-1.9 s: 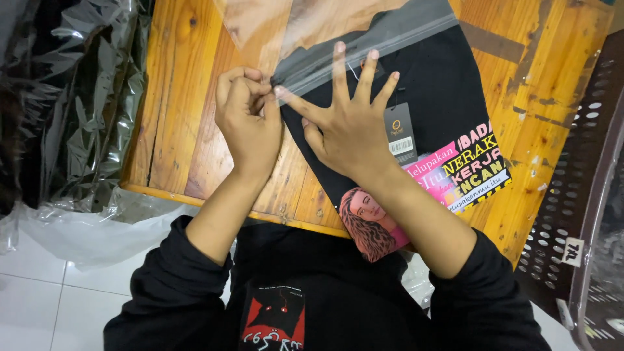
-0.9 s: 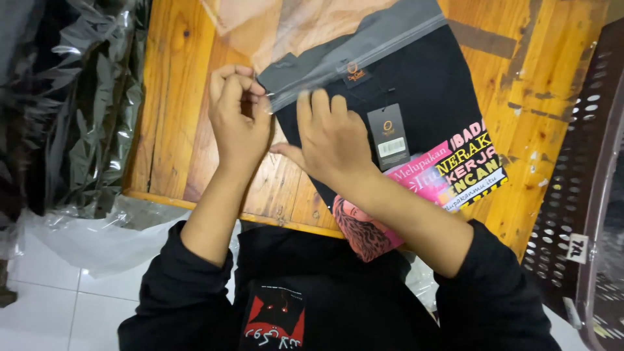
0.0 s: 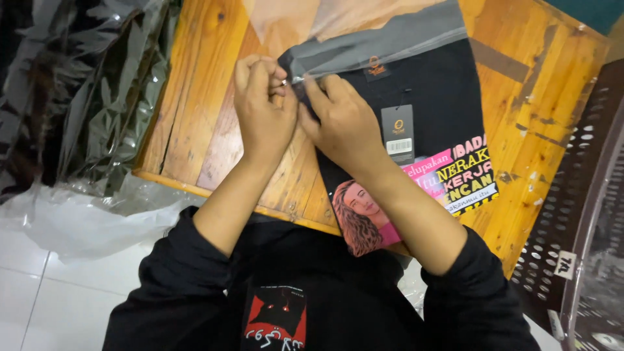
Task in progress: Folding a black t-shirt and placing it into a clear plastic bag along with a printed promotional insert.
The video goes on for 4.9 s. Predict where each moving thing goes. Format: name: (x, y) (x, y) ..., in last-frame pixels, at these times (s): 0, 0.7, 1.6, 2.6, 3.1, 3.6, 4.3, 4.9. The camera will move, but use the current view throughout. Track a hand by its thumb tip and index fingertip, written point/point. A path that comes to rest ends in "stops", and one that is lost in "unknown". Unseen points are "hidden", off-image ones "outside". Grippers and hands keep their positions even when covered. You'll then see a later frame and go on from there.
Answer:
folded black t-shirt with pink print: (395, 127) (393, 133) (368, 161) (373, 155) (375, 151) (381, 149) stops
clear plastic bag: (346, 27) outside (429, 24) (430, 15) (435, 17) (444, 15) (429, 39) (438, 27)
left hand: (277, 91)/(285, 81) (288, 87)/(287, 102) (334, 50)/(314, 33) (322, 90)/(318, 68) (325, 61)/(311, 36) (335, 59)/(332, 29) (334, 99)/(330, 51) (359, 123)/(370, 92)
right hand: (301, 100)/(305, 76) (461, 68)/(463, 38) (479, 129)/(473, 126) (478, 138)/(470, 134) (475, 146)/(476, 133) (492, 103)/(507, 75) (494, 136)/(543, 107) (438, 185)/(450, 182)

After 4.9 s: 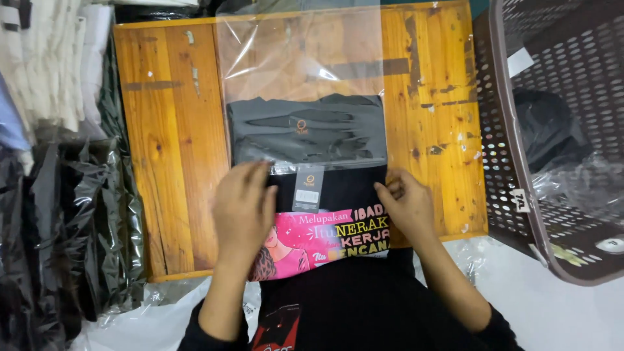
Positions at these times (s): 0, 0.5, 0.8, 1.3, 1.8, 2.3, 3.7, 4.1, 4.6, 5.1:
folded black t-shirt with pink print: (310, 185) (310, 183) (310, 183) (313, 189) (312, 187) (314, 184) (318, 126) (322, 126) (320, 123) (299, 79)
clear plastic bag: (304, 86) (303, 87) (304, 90) (303, 114) (308, 117) (308, 114) (308, 86) (305, 87) (304, 83) (299, 74)
left hand: (275, 184)/(269, 163) (251, 173)/(247, 157) (238, 177)/(240, 165) (245, 231)/(254, 216) (252, 161)/(231, 147) (265, 172)/(260, 146) (314, 225)/(297, 202) (309, 228)/(316, 192) (333, 212)/(312, 179) (336, 206)/(316, 179)
right hand: (378, 187)/(387, 179) (391, 160)/(390, 159) (388, 172)/(386, 172) (398, 213)/(393, 210) (365, 162)/(394, 136) (373, 154)/(374, 131) (369, 200)/(387, 164) (358, 199)/(347, 188) (359, 194)/(354, 172) (330, 152)/(334, 122)

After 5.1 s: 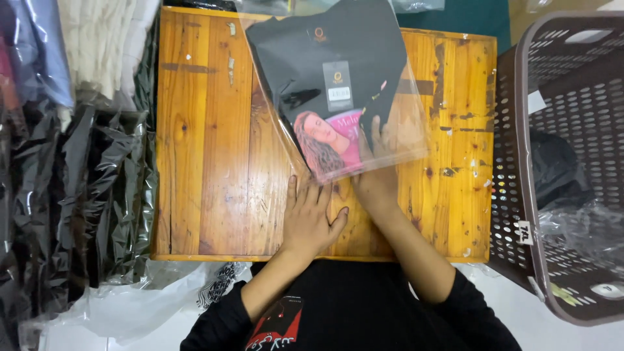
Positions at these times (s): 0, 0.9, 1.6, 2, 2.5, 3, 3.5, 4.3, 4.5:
folded black t-shirt with pink print: (331, 83) (343, 117) (344, 118) (345, 123) stops
clear plastic bag: (331, 78) (343, 124) (344, 122) (344, 130) stops
left hand: (347, 210)/(331, 180) (329, 241)/(325, 218) (329, 235)/(308, 201) (327, 236)/(295, 202) (329, 238)/(295, 204) (326, 241)/(318, 215) (325, 239)/(318, 211) (314, 246)/(305, 226) (313, 250)/(308, 233)
right hand: (349, 157)/(358, 129) (374, 198)/(397, 171) (345, 220)/(344, 187) (347, 222)/(388, 179) (347, 227)/(376, 178) (324, 238)/(315, 206) (321, 226)/(313, 197) (301, 240)/(294, 199) (305, 245)/(302, 209)

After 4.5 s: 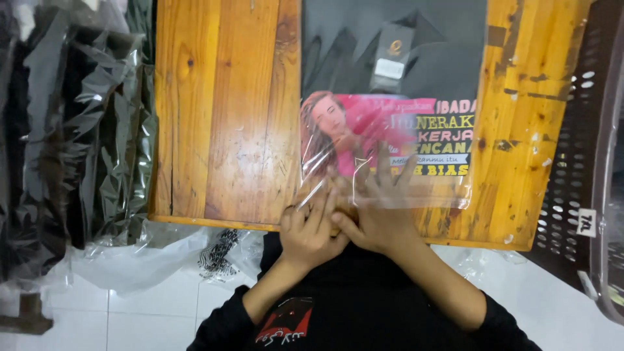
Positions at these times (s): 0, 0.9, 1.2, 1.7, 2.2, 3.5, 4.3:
folded black t-shirt with pink print: (392, 74) (401, 93) (420, 105) (432, 152) (411, 86) (420, 92) (405, 106)
clear plastic bag: (390, 86) (385, 102) (403, 112) (407, 146) (385, 75) (417, 100) (415, 120)
left hand: (338, 225)/(333, 205) (327, 174)/(288, 132) (333, 156)/(319, 130) (353, 140)/(372, 156) (481, 151)/(515, 11) (376, 198)/(412, 178) (369, 202)/(406, 169)
right hand: (330, 219)/(328, 176) (429, 173)/(445, 131) (343, 234)/(375, 163) (420, 271)/(405, 223) (471, 154)/(468, 131) (394, 225)/(390, 209) (383, 213)/(380, 204)

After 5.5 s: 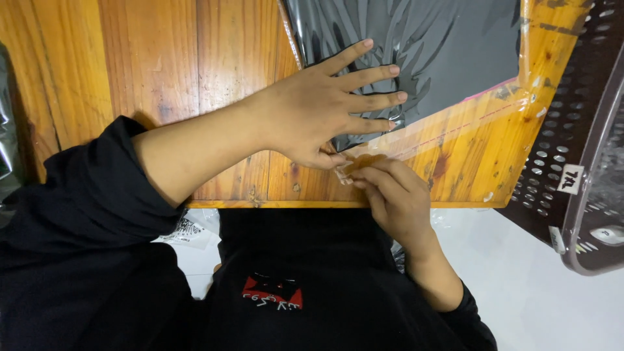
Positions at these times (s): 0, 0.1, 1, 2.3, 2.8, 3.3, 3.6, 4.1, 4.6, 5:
clear plastic bag: (407, 57) (407, 58) (408, 58) (368, 16) (372, 28) (375, 15) (377, 14) (386, 10) stops
left hand: (347, 168)/(390, 127) (346, 169)/(389, 128) (346, 167)/(389, 128) (219, 145)/(207, 80) (225, 136)/(245, 142) (238, 138)/(241, 135) (243, 146)/(240, 143) (254, 159)/(253, 156) (250, 143)/(248, 140) (252, 144)/(250, 146)
right hand: (363, 174)/(357, 173) (354, 176)/(350, 170) (361, 177)/(358, 171) outside/(619, 274) (463, 170)/(453, 170) (447, 157)/(449, 154) (448, 156)/(449, 154) (452, 172)/(455, 172) (456, 155)/(457, 156) (460, 150)/(458, 153)

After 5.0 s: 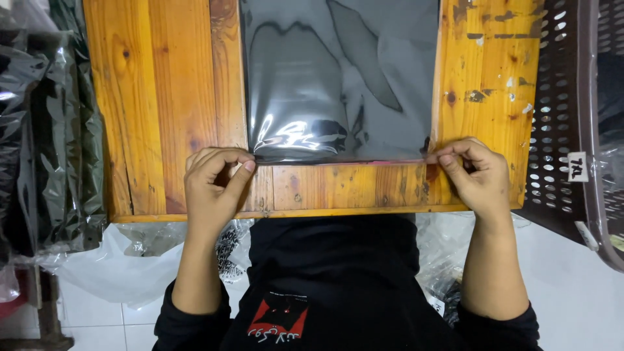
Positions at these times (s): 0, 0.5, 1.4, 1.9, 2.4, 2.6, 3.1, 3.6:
folded black t-shirt with pink print: (340, 57) (340, 57) (340, 57) (340, 57) (340, 57) (340, 57) (344, 51) (366, 33)
clear plastic bag: (340, 57) (342, 54) (342, 65) (344, 62) (340, 48) (340, 48) (347, 51) (370, 34)
left hand: (251, 162)/(251, 165) (254, 159)/(251, 163) (254, 155)/(250, 160) (241, 154)/(232, 144) (306, 156)/(287, 106) (285, 143)/(238, 106) (293, 113)/(256, 71) (248, 68)/(212, 22)
right hand: (440, 153)/(440, 156) (435, 145)/(436, 146) (438, 143)/(439, 149) (443, 139)/(454, 129) (367, 155)/(376, 105) (360, 165)/(376, 106) (347, 160)/(332, 124) outside

